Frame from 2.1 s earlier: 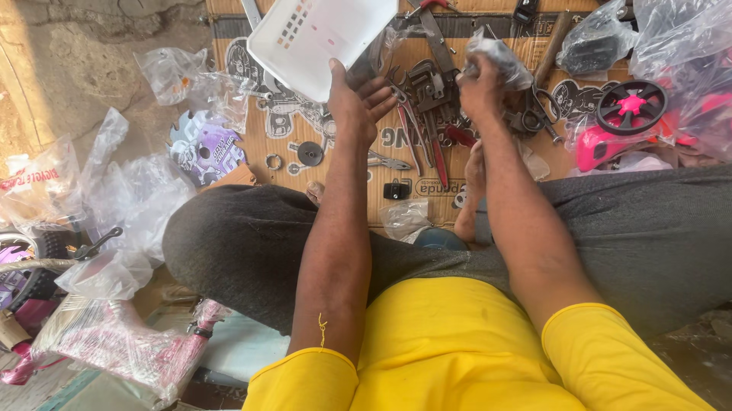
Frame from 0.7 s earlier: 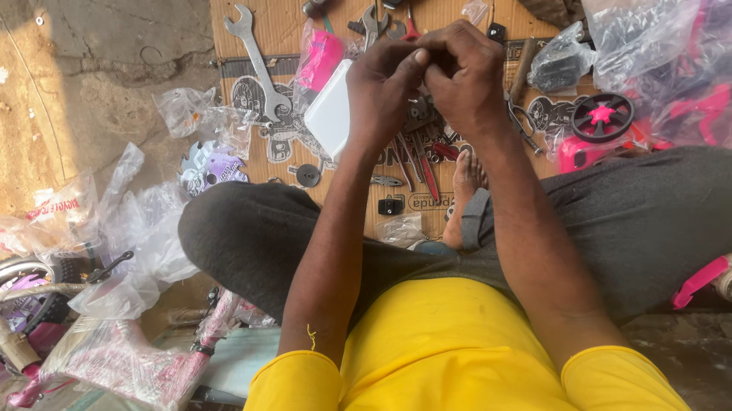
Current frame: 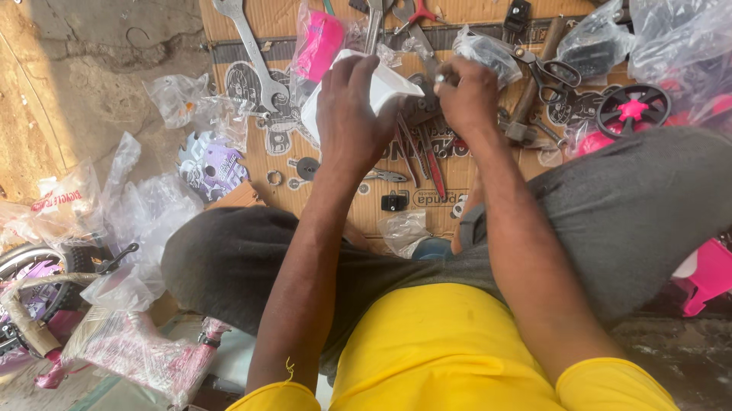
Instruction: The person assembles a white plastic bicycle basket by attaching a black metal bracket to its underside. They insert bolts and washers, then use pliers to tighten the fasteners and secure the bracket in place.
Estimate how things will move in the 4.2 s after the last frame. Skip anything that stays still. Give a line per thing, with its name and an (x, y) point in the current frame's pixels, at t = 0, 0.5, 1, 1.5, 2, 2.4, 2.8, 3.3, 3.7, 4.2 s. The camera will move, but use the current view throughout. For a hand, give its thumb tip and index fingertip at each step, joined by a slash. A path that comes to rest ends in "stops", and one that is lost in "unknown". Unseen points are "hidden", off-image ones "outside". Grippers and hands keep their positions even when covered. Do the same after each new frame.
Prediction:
white plastic bicycle basket: (357, 97) (330, 105) (307, 124) (300, 113) stops
red-handled pliers and pipe wrench bunch: (421, 128) (421, 128) (420, 109) (433, 112) (443, 97) (539, 27) (530, 39) stops
left hand: (399, 99)/(373, 57) (296, 129)/(293, 128) (295, 129)/(251, 113) (325, 102)/(288, 85) (361, 98)/(338, 94) (361, 108)/(343, 101) (380, 109)/(363, 96) (378, 116)/(364, 98) (378, 116)/(364, 96) (373, 64)/(372, 63)
right hand: (437, 85)/(439, 72) (417, 155)/(430, 145) (412, 145)/(436, 122) (423, 141)/(428, 142) (444, 122)/(437, 124) (510, 27)/(505, 35) (477, 84)/(480, 78) (436, 98)/(441, 70) (433, 93)/(439, 81) (400, 26)/(401, 31)

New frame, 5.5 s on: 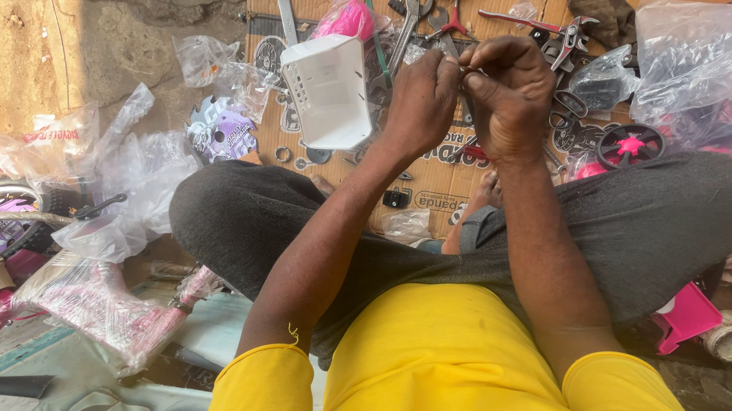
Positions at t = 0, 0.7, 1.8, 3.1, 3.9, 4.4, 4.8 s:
small metal bolt with washer: (463, 71) hidden hidden (437, 61) (435, 76) (447, 79) (432, 72)
left hand: (449, 57)/(446, 87) (458, 61)/(451, 85) (444, 43)/(444, 67) (430, 55)/(433, 42) (431, 73)/(432, 63) (444, 83)/(449, 70) (425, 69)/(431, 77)
right hand: (472, 75)/(482, 57) (470, 72)/(469, 67) (472, 104)/(472, 95) (436, 136)/(443, 126) (429, 84)/(430, 82) (458, 69)/(451, 65) (435, 77)/(435, 66)

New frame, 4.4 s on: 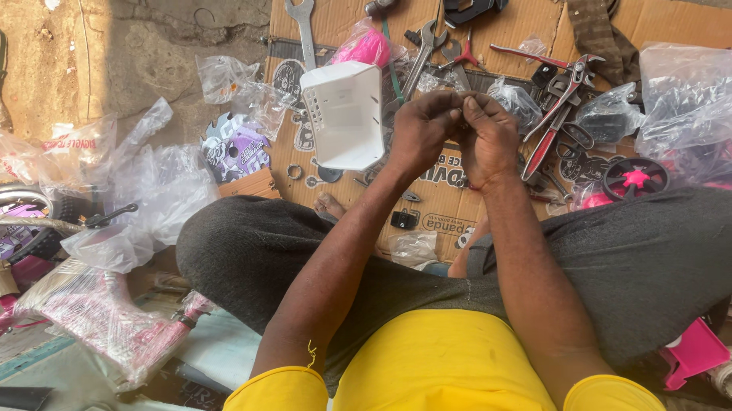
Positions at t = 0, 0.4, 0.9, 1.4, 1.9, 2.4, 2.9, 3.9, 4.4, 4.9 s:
small metal bolt with washer: (461, 110) (447, 102) (382, 129) hidden hidden hidden hidden hidden hidden hidden
small metal bolt with washer: (375, 99) (375, 99) (375, 99) (371, 102) (376, 89) (430, 105) (454, 103) (442, 108) (450, 108) (459, 100)
left hand: (458, 113)/(463, 101) (441, 99)/(445, 106) (374, 106)/(384, 111) (369, 108)/(369, 113) (376, 108)/(378, 115) (417, 97)/(420, 109) (442, 98)/(447, 105) (433, 110)/(435, 120) (439, 106)/(437, 111) (450, 98)/(452, 109)
right hand: (472, 100)/(465, 96) (449, 107)/(449, 97) (391, 132)/(397, 128) (381, 146)/(376, 140) (384, 127)/(384, 109) (418, 115)/(424, 101) (443, 114)/(450, 97) (438, 114)/(442, 106) (437, 113)/(441, 103) (451, 110)/(454, 95)

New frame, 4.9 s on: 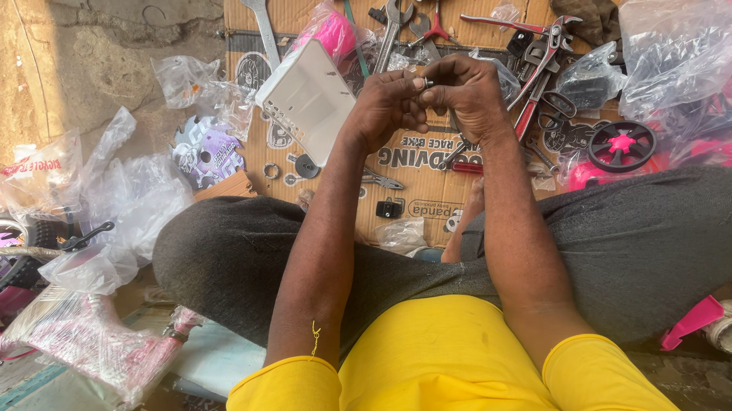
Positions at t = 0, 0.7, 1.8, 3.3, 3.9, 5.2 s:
white plastic bicycle basket: (307, 102) (307, 102) (307, 102) (280, 108) (290, 96) (338, 36)
small metal bolt with washer: hidden hidden hidden hidden (324, 103) (328, 76)
small metal bolt with washer: (427, 82) hidden hidden hidden (298, 80) (305, 38)
left hand: (419, 80)/(424, 91) (408, 77)/(415, 93) (389, 82)/(392, 87) (306, 88)/(316, 99) (288, 84)/(308, 89) (269, 33)/(298, 30)
right hand: (422, 92)/(423, 75) (427, 118)/(433, 105) (429, 81)/(434, 78) (353, 122)/(343, 109) (352, 135)/(346, 114) (444, 93)/(453, 69)

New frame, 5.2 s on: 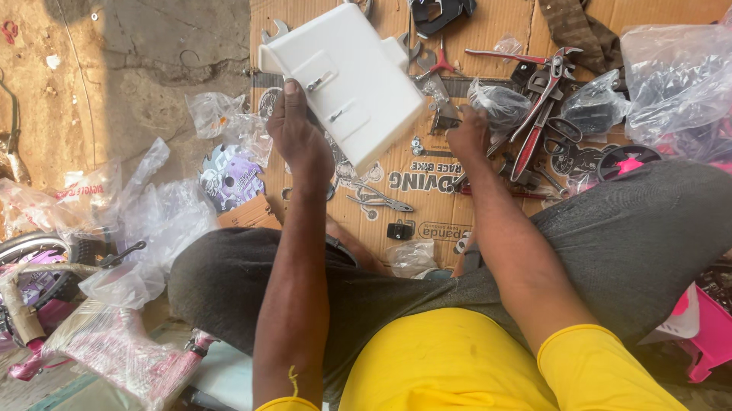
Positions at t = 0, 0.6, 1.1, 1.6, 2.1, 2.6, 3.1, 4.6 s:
white plastic bicycle basket: (343, 85) (361, 78) (394, 103) (397, 100) (393, 100) (399, 116) (397, 131) (399, 139)
black metal bracket: (445, 121) (447, 134) (427, 104) (402, 117) (393, 116) (395, 127) (398, 142) (388, 150)
small metal bolt with washer: (337, 114) (343, 104) (386, 124) hidden hidden hidden hidden hidden
small metal bolt with washer: (317, 82) (321, 69) (383, 91) hidden hidden hidden hidden hidden
left hand: (285, 80)/(311, 75) (293, 68)/(323, 79) (361, 80)/(372, 98) (374, 84)/(386, 107) (366, 92)/(387, 100) (373, 104)/(389, 115) (385, 122)/(393, 134) (372, 127)/(385, 143)
right hand: (451, 121)/(460, 99) (453, 121)/(456, 116) (456, 81)/(453, 72) (424, 104)/(421, 98) (414, 105)/(413, 97) (412, 121)/(411, 112) (405, 140)/(412, 138) (395, 147)/(401, 147)

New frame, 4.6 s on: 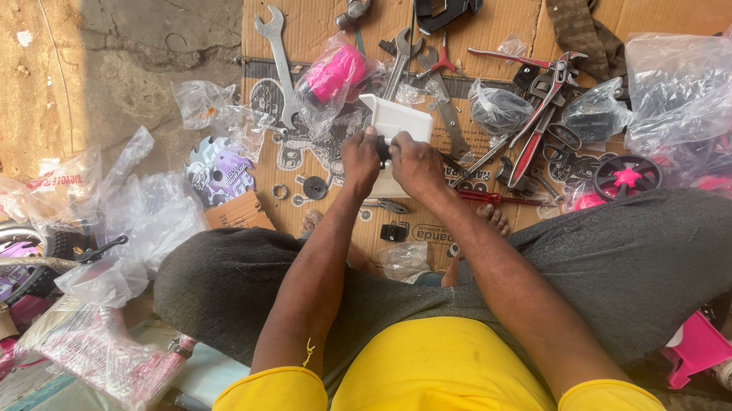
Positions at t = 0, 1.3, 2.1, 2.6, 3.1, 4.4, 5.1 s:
black metal bracket: (385, 150) (385, 145) (386, 145) (383, 148) (391, 148) (405, 141) (402, 139)
left hand: (369, 125)/(381, 141) (369, 122)/(383, 139) (370, 123)/(384, 140) (370, 126)/(378, 141) (375, 125)/(381, 144) (378, 114)/(390, 130) (388, 116)/(397, 132)
right hand: (392, 147)/(398, 146) (393, 141)/(397, 141) (394, 141)/(398, 140) (390, 148)/(396, 146) (393, 147)/(395, 150) (410, 110)/(414, 100) (408, 127)/(401, 119)

